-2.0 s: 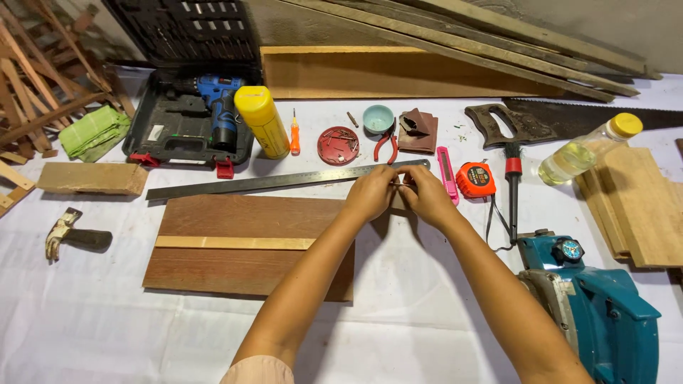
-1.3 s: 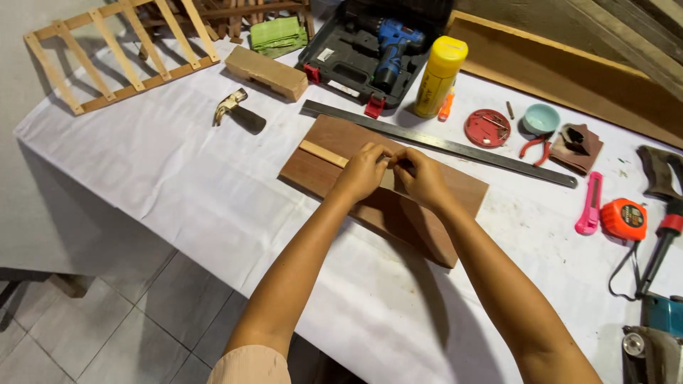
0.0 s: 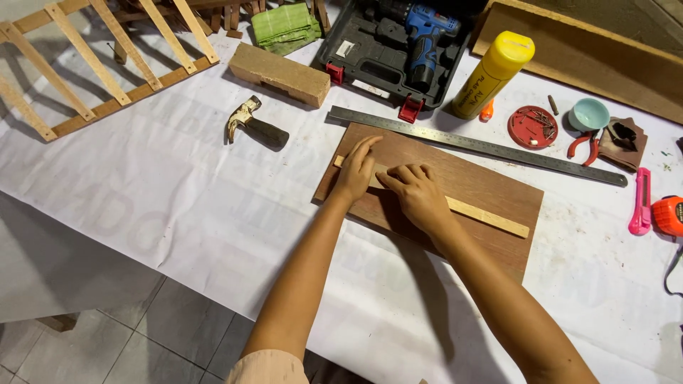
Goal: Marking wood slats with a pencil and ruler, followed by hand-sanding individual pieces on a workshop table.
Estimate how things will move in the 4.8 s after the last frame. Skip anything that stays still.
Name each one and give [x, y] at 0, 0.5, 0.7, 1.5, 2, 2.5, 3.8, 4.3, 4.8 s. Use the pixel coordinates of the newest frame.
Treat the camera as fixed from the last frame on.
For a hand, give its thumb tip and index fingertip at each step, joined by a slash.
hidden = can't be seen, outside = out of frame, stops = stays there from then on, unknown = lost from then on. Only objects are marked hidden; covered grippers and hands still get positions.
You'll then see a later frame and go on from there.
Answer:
folded piece of sandpaper: [386, 179] [392, 179] [387, 173] [424, 185] [481, 206] [516, 217] [478, 205] [418, 179] [416, 176]
thin wooden slat: [429, 196] [430, 193] [432, 193] [431, 188] [435, 185] [441, 187] stops
left hand: [368, 155]/[378, 135] [371, 155]/[383, 136] [374, 157]/[387, 140] [404, 181]/[408, 177] [427, 194]/[440, 183] [446, 205]/[458, 195] [406, 194]/[416, 182] [402, 196]/[405, 175] [407, 187]/[410, 178]
right hand: [396, 189]/[379, 174] [399, 195]/[391, 175] [395, 186]/[381, 169] [437, 202]/[424, 181] [497, 221]/[484, 203] [528, 231]/[516, 213] [495, 223]/[476, 201] [429, 197]/[414, 180] [433, 186]/[418, 179]

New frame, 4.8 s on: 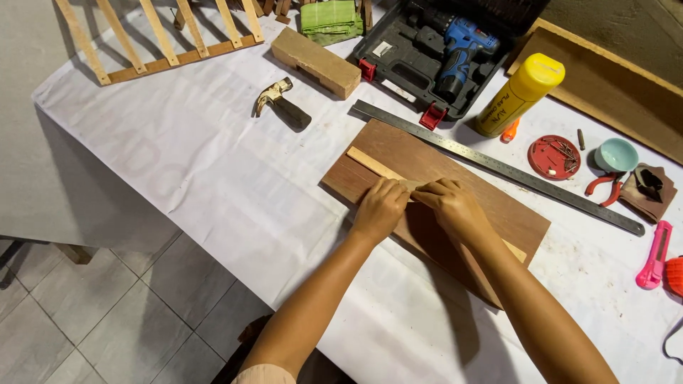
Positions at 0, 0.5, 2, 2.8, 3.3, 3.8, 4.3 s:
folded piece of sandpaper: [413, 189] [355, 156] [378, 179] [385, 184] [356, 155] [393, 178] [411, 198]
thin wooden slat: [433, 204] [404, 187] [417, 210] [422, 215] [409, 210] [433, 220] [425, 208]
left hand: [403, 198]/[408, 190] [351, 170]/[351, 164] [383, 197]/[338, 154] [386, 197]/[341, 149] [384, 194]/[341, 149] [415, 219]/[369, 170] [420, 215]/[363, 174]
right hand: [427, 202]/[415, 192] [365, 166]/[356, 159] [392, 193]/[379, 182] [397, 197]/[386, 185] [370, 170]/[359, 157] [410, 194]/[396, 179] [426, 213]/[412, 199]

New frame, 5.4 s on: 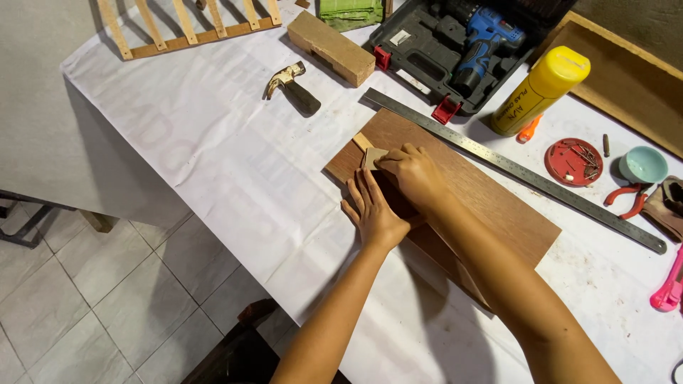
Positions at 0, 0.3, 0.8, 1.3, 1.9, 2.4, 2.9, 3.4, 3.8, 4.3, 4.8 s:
folded piece of sandpaper: [376, 159] [391, 180] [391, 166] [394, 176] [441, 219] [424, 189] [452, 229] [421, 191] [450, 235] [449, 226] [481, 261]
thin wooden slat: [422, 210] [424, 214] [423, 207] [421, 208] [427, 206] [427, 201] [429, 204] [432, 205] [428, 206] [432, 205] [417, 193]
left hand: [425, 216]/[362, 167] [421, 217]/[361, 169] [418, 210]/[364, 160] [411, 216]/[362, 166] [407, 207]/[416, 184] [400, 191]/[410, 170] [401, 190]/[411, 174] [400, 186]/[411, 176] [412, 189]/[408, 174] [439, 205]/[410, 168] [427, 194]/[422, 179]
right hand: [387, 169]/[379, 159] [403, 196]/[392, 181] [402, 180]/[391, 168] [407, 192]/[395, 177] [460, 234]/[445, 218] [432, 203]/[423, 189] [470, 247]/[453, 227] [429, 205]/[421, 194] [469, 254]/[451, 235] [459, 240]/[451, 226] [506, 278]/[484, 261]

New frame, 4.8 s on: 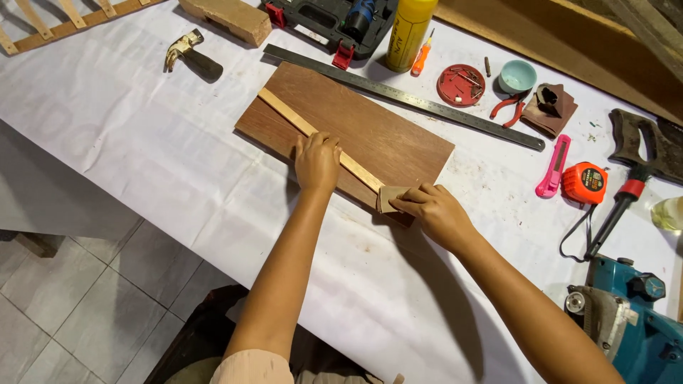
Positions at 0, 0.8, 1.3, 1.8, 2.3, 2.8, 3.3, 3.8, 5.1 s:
folded piece of sandpaper: [392, 199] [410, 213] [372, 177] [383, 195] [334, 155] [363, 146] [373, 148] [316, 119] [323, 138]
thin wooden slat: [334, 151] [341, 154] [346, 161] [344, 156] [339, 158] [340, 148] [343, 148] [343, 152] [350, 153]
left hand: [343, 150]/[337, 137] [368, 177]/[342, 138] [362, 168]/[347, 143] [351, 163]/[344, 142] [318, 155]/[337, 137] [331, 148]/[333, 141] [337, 143]/[338, 139] [327, 164]/[322, 158] [298, 131]/[301, 126]
right hand: [415, 210]/[394, 199] [432, 227]/[410, 213] [382, 189]/[372, 178] [405, 212]/[384, 194] [343, 166]/[336, 156] [363, 169]/[369, 154] [371, 170]/[375, 158] [342, 140]/[319, 114] [341, 155]/[324, 141]

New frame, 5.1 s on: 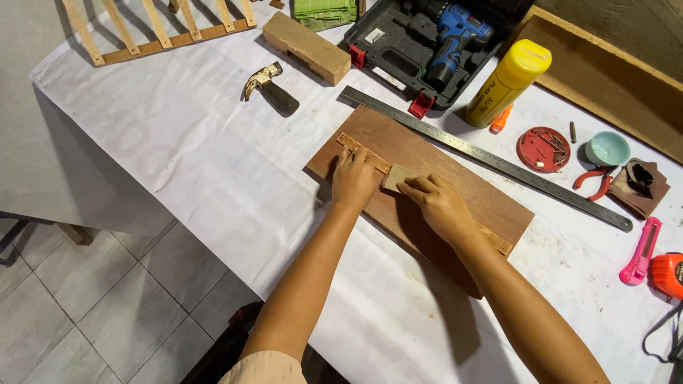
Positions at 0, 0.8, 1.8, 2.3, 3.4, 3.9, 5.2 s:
folded piece of sandpaper: [399, 178] [399, 179] [431, 191] [384, 165] [356, 147] [364, 149] [335, 130]
left hand: [370, 164]/[372, 159] [368, 166]/[372, 155] [370, 167]/[374, 156] [406, 217]/[400, 218] [404, 216]/[395, 213] [403, 212]/[410, 197] [400, 217]/[390, 217]
right hand: [417, 198]/[400, 181] [417, 197]/[400, 180] [445, 212]/[431, 198] [405, 185]/[388, 167] [375, 164]/[358, 151] [377, 160]/[368, 150] [351, 140]/[336, 129]

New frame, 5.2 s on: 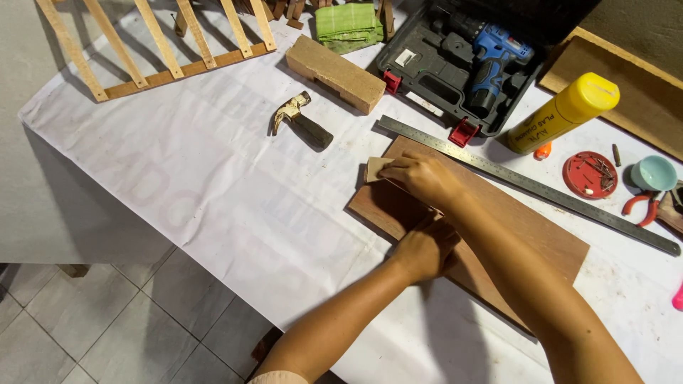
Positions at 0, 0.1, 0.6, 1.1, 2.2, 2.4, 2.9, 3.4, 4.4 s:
folded piece of sandpaper: [379, 170] [379, 166] [394, 182] [391, 161] [442, 210] [438, 206] [456, 219] [506, 228] [497, 233]
left hand: [451, 256]/[437, 255] [456, 256]/[457, 238] [452, 262]/[440, 253] [454, 255]/[461, 234] [393, 195]/[402, 177] [394, 196]/[403, 175] [393, 194]/[401, 175] [452, 215]/[458, 204] [447, 201]/[458, 190]
right hand: [397, 180]/[380, 169] [400, 174]/[382, 167] [413, 198]/[396, 184] [410, 174]/[401, 162] [459, 229]/[443, 213] [454, 230]/[440, 209] [470, 241]/[455, 221] [512, 247]/[512, 231] [515, 258]/[497, 235]

